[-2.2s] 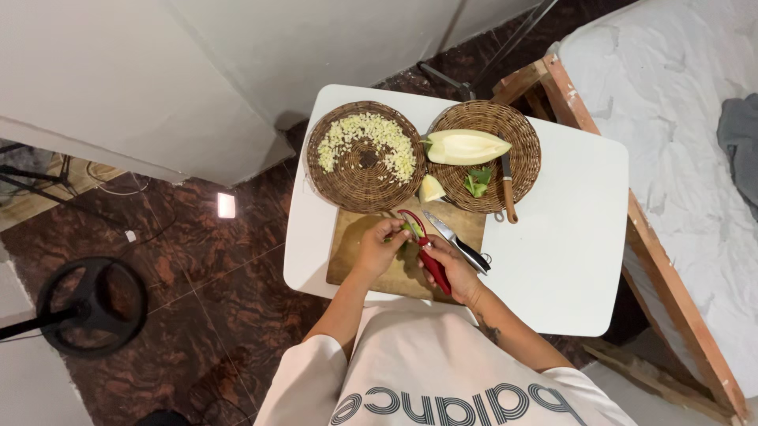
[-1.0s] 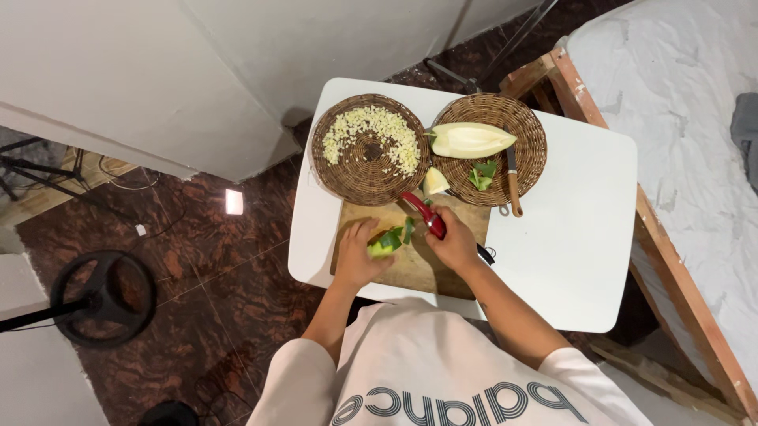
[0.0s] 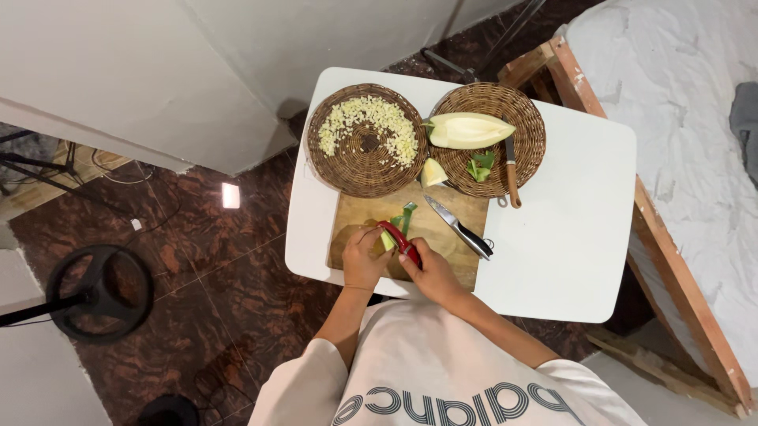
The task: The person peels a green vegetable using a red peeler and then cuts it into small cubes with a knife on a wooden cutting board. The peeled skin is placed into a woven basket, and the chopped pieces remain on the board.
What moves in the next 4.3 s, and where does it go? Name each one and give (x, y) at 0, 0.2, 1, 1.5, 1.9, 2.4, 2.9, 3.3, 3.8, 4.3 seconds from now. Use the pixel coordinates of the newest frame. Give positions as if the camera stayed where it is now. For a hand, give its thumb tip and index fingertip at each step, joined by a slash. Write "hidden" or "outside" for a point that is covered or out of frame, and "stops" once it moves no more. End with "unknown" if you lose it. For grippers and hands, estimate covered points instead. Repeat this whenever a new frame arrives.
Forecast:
red peeler: (403, 244) (403, 242) (403, 232) (402, 232) (422, 231) (430, 225) (404, 246) (398, 251) (395, 248) (395, 243)
left hand: (392, 249)/(382, 229) (392, 248)/(380, 230) (393, 248)/(379, 233) (391, 248)/(373, 238) (389, 255)/(372, 236) (405, 233)/(399, 232) (389, 256)/(367, 228) (390, 256)/(374, 236) stops
right hand: (401, 257)/(409, 248) (401, 256)/(408, 246) (401, 245)/(409, 235) (404, 246)/(411, 226) (423, 247)/(431, 226) (428, 240)/(441, 220) (406, 260)/(411, 248) (400, 265)/(407, 247) (396, 264)/(405, 245) (394, 256)/(403, 239)

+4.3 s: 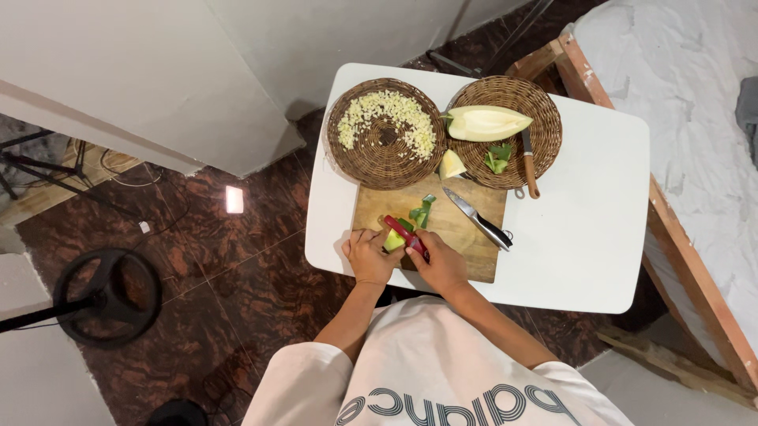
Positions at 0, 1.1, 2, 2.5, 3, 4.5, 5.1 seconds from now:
red peeler: (409, 237) (411, 234) (415, 233) (417, 232) (417, 230) (429, 225) (422, 236)
right hand: (408, 249)/(417, 232) (409, 247)/(419, 229) (415, 247)/(424, 230) (417, 245)/(426, 230) (416, 241)/(424, 228) (426, 238)/(434, 222) (422, 250)/(429, 236)

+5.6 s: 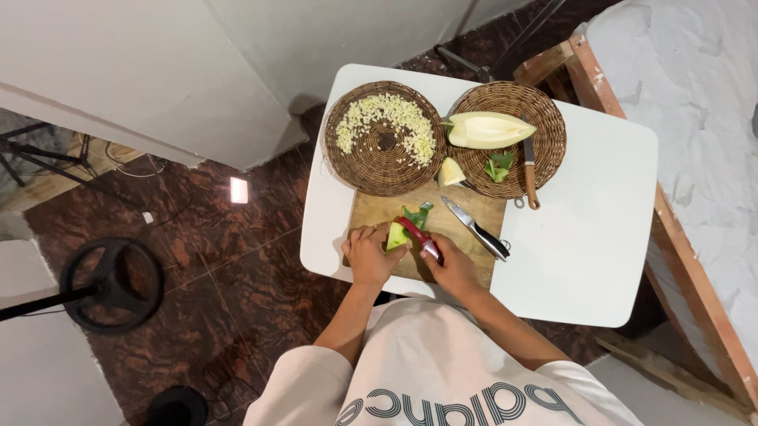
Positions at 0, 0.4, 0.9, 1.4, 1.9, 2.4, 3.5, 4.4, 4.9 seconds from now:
red peeler: (423, 239) (418, 244) (418, 244) (420, 233) (416, 241) (417, 231) (447, 213) (439, 206) (508, 179)
blocky green papaya chunk: (397, 237) (395, 238) (396, 239) (398, 236) (396, 240) (398, 237) hidden (378, 223) (378, 223)
bunch of green peel strips: (417, 215) (417, 215) (417, 215) (417, 215) (417, 215) (417, 215) (417, 215) (423, 214) (483, 182)
left hand: (407, 250)/(390, 225) (406, 249)/(391, 226) (408, 251)/(394, 228) (407, 250)/(392, 230) (407, 251)/(392, 232) (407, 253)/(391, 230) (397, 219)/(394, 220) (417, 228)/(413, 202) (476, 191)/(476, 166)
right hand: (423, 254)/(430, 235) (419, 260)/(423, 244) (420, 258)/(425, 241) (418, 246)/(425, 231) (417, 255)/(423, 238) (414, 244)/(422, 229) (438, 230)/(446, 221) (428, 221)/(428, 216) (493, 192)/(494, 184)

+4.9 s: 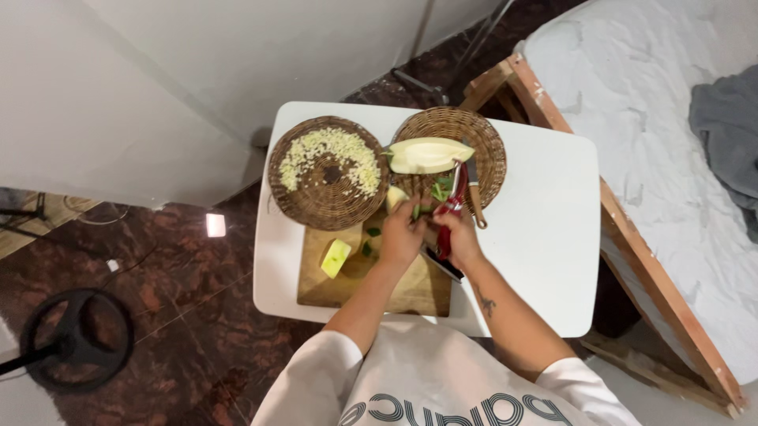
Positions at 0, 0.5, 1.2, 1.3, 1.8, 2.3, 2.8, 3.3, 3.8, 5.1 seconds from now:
red peeler: (452, 205) (437, 213) (364, 236) (365, 236) (445, 206) (483, 192) (464, 209) (406, 256) (395, 273) (398, 262)
tapered green papaya wedge: (396, 198) (396, 198) (396, 198) (396, 198) (396, 198) (396, 198) (404, 212) (384, 257) (376, 258) (382, 253)
bunch of green peel strips: (424, 213) (431, 195) (431, 195) (431, 195) hidden hidden hidden hidden hidden hidden
left hand: (421, 220)/(419, 196) (386, 235)/(387, 218) (375, 259)/(373, 249) (374, 258)/(371, 242) (413, 229)/(409, 212) (406, 224)/(404, 185) (396, 214)/(406, 197) (375, 265)/(377, 251) (371, 264)/(368, 251) (374, 260)/(376, 247)
right hand: (439, 219)/(440, 210) (426, 231)/(430, 220) (384, 236)/(380, 226) (386, 236)/(382, 226) (432, 223)/(441, 208) (465, 210)/(474, 200) (444, 225)/(454, 213) (401, 270)/(412, 266) (393, 287)/(400, 281) (393, 275)/(400, 270)

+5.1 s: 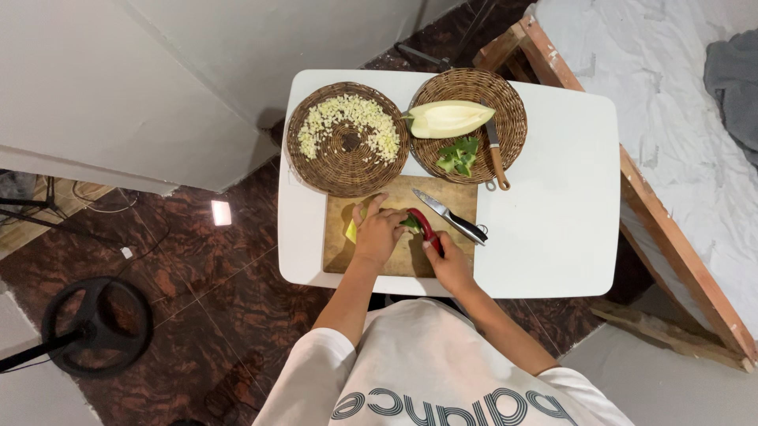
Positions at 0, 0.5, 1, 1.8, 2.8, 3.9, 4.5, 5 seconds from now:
red peeler: (428, 231) (430, 221) (434, 231) (426, 232) (443, 210) (421, 225) (437, 213) (423, 233)
black-handled steel knife: (449, 215) (449, 215) (449, 215) (449, 215) (449, 215) (449, 215) (457, 204) (458, 202)
left hand: (403, 230)/(405, 217) (404, 232)/(404, 219) (404, 233)/(402, 218) (402, 230)/(398, 223) (398, 232)/(396, 225) (392, 229)/(393, 224) (392, 232)/(391, 228) (392, 232)/(390, 229)
right hand: (424, 244)/(430, 238) (427, 236)/(434, 224) (433, 245)/(442, 232) (425, 245)/(434, 232) (442, 226)/(453, 208) (420, 236)/(425, 221) (435, 227)/(443, 205) (425, 246)/(426, 224)

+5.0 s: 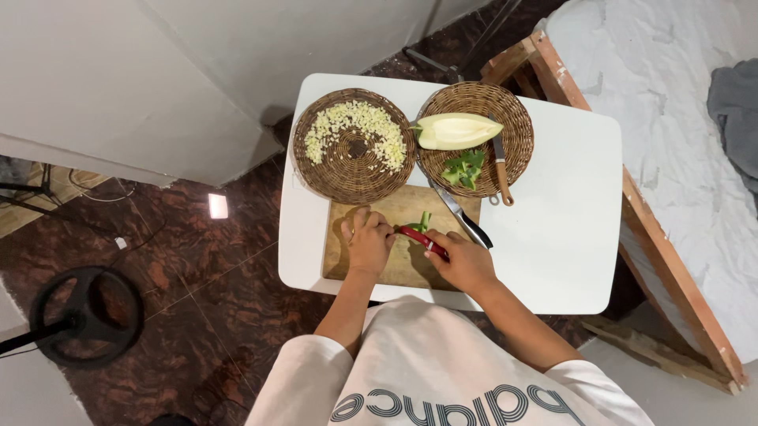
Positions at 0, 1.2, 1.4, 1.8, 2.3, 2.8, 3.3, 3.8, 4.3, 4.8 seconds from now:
red peeler: (425, 241) (436, 217) (439, 220) (440, 233) (443, 232) (438, 233) (429, 234) (422, 249) stops
tapered green papaya wedge: (409, 231) (413, 233) (412, 234) (412, 237) (410, 231) (410, 227) (405, 231) (398, 239) stops
left hand: (393, 238)/(391, 235) (399, 242)/(393, 237) (419, 249)/(394, 231) (414, 250)/(402, 234) (406, 251)/(402, 221) (410, 238)/(404, 215) (399, 238)/(404, 222) (404, 248)/(397, 227) stops
right hand: (426, 254)/(428, 232) (436, 229)/(438, 209) (439, 231)/(444, 212) (440, 244)/(446, 226) (438, 243)/(441, 235) (432, 236)/(431, 230) (429, 238)/(423, 232) (423, 262)/(429, 249) (418, 270)/(423, 251) (418, 262)/(426, 248)

